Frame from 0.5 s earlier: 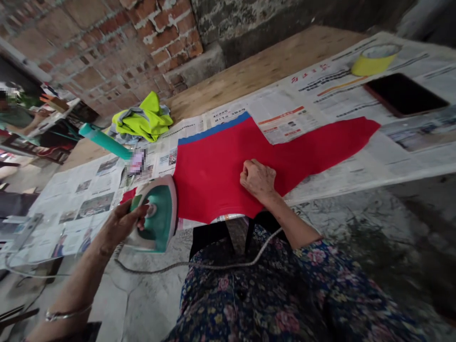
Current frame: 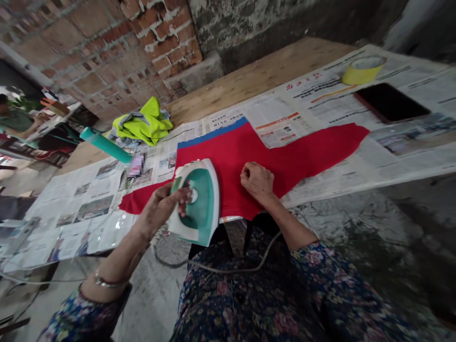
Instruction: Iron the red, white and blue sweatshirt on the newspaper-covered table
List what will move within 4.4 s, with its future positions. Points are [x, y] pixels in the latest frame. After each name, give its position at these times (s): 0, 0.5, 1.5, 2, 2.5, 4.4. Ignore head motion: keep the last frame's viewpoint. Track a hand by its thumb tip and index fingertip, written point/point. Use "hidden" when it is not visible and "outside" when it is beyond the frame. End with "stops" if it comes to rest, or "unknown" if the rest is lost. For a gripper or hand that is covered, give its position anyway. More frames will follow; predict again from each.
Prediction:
teal and white steam iron: [196, 201] [223, 192] [217, 193] [272, 177] [409, 154] [257, 132]
left hand: [193, 188]/[183, 201] [227, 169]/[219, 182] [199, 190]/[197, 177] [200, 190]/[196, 177] [198, 190]/[196, 177] [206, 194]/[201, 181]
right hand: [244, 174]/[240, 176] [244, 174]/[238, 172] [194, 169]/[204, 173] [253, 149]/[262, 148] [386, 104]/[410, 110] [235, 123]/[240, 120]

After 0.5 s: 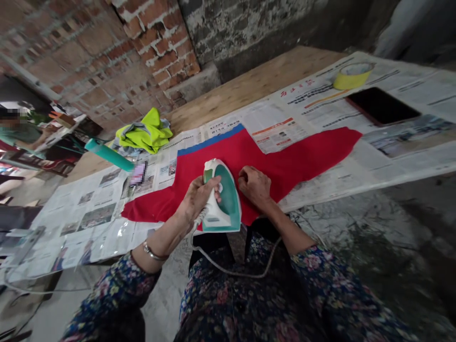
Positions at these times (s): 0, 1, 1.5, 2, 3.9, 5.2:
teal and white steam iron: [220, 198] [215, 198] [269, 181] [400, 156] [252, 138] [253, 156]
left hand: [224, 175]/[216, 188] [200, 196]/[197, 183] [200, 196]/[196, 183] [198, 196]/[196, 183] [206, 199]/[201, 187] [201, 198]/[201, 198]
right hand: [242, 179]/[237, 178] [192, 176]/[202, 179] [249, 155]/[257, 154] [374, 109]/[395, 115] [232, 130]/[236, 127] [230, 147]/[248, 143]

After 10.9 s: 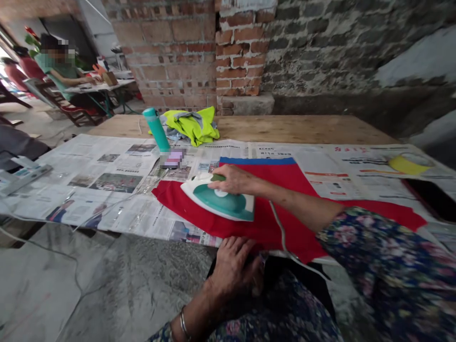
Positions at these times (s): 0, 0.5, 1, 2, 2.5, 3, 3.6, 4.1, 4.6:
teal and white steam iron: [221, 197] [281, 195] [349, 193] [381, 243] [371, 231] [341, 208] [413, 253] [380, 239] [355, 240]
red sweatshirt with blue hem: [260, 209] [260, 209] [260, 209] [260, 209] [252, 213] [258, 202] [269, 182] [269, 182] [256, 178]
left hand: [256, 254]/[255, 241] [242, 235]/[241, 217] [242, 233]/[239, 214] [236, 233]/[227, 206] [271, 165]/[267, 160] unknown

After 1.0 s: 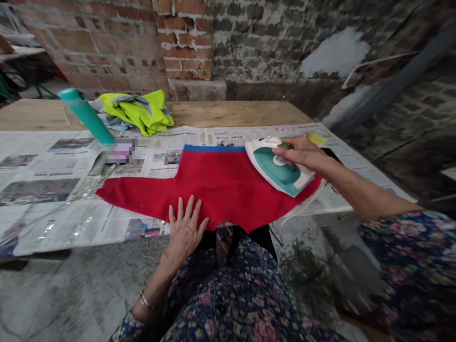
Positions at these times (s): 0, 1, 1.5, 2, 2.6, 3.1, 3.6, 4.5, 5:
teal and white steam iron: [279, 165] [298, 198] [291, 191] [272, 178] [314, 201] [296, 196] [282, 201] [325, 187] [282, 184]
red sweatshirt with blue hem: [217, 186] [217, 186] [216, 195] [217, 184] [219, 165] [219, 165] [212, 164] [208, 178] [208, 178]
left hand: [204, 218]/[200, 201] [198, 218]/[188, 195] [226, 151]/[222, 147] unknown
right hand: [271, 150]/[280, 158] [292, 185]/[290, 184] [296, 187]/[288, 181] [280, 183]/[271, 168] [312, 185]/[309, 187] [300, 198]/[293, 185] [279, 207]/[273, 193] [321, 166]/[323, 177] [280, 173]/[277, 171]

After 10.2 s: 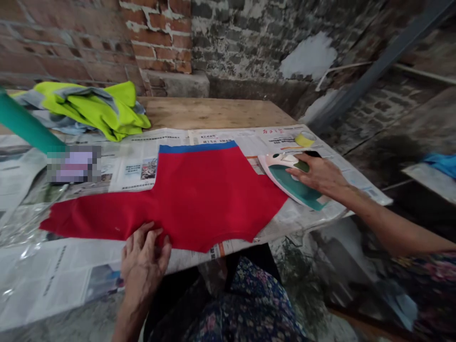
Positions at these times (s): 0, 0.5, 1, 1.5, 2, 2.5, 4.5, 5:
teal and white steam iron: [205, 216] [179, 213] [111, 211] [131, 212] [156, 232] [214, 238] [311, 187] [290, 193]
left hand: [163, 236]/[162, 232] [191, 262]/[196, 242] [197, 266]/[196, 245] [168, 273]/[170, 267] [81, 222]/[87, 217] [102, 226]/[108, 212] [153, 241]/[174, 226] [171, 239]/[169, 215]

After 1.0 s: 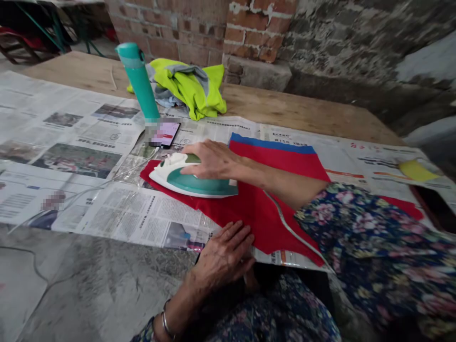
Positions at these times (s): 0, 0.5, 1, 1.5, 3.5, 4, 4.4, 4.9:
teal and white steam iron: [194, 177] [215, 184] [233, 210] [297, 242] [438, 233] [402, 230] [367, 226] [260, 182]
left hand: [253, 258]/[255, 238] [232, 252]/[235, 247] [164, 177]/[167, 174] [183, 187]/[186, 176] [211, 215]/[233, 210] [228, 221]/[230, 198] [231, 225]/[232, 216] [227, 234]/[235, 232]
right hand: [180, 171]/[181, 161] [203, 178]/[203, 163] [217, 210]/[216, 195] [296, 242]/[283, 213] [449, 214]/[437, 209] unknown

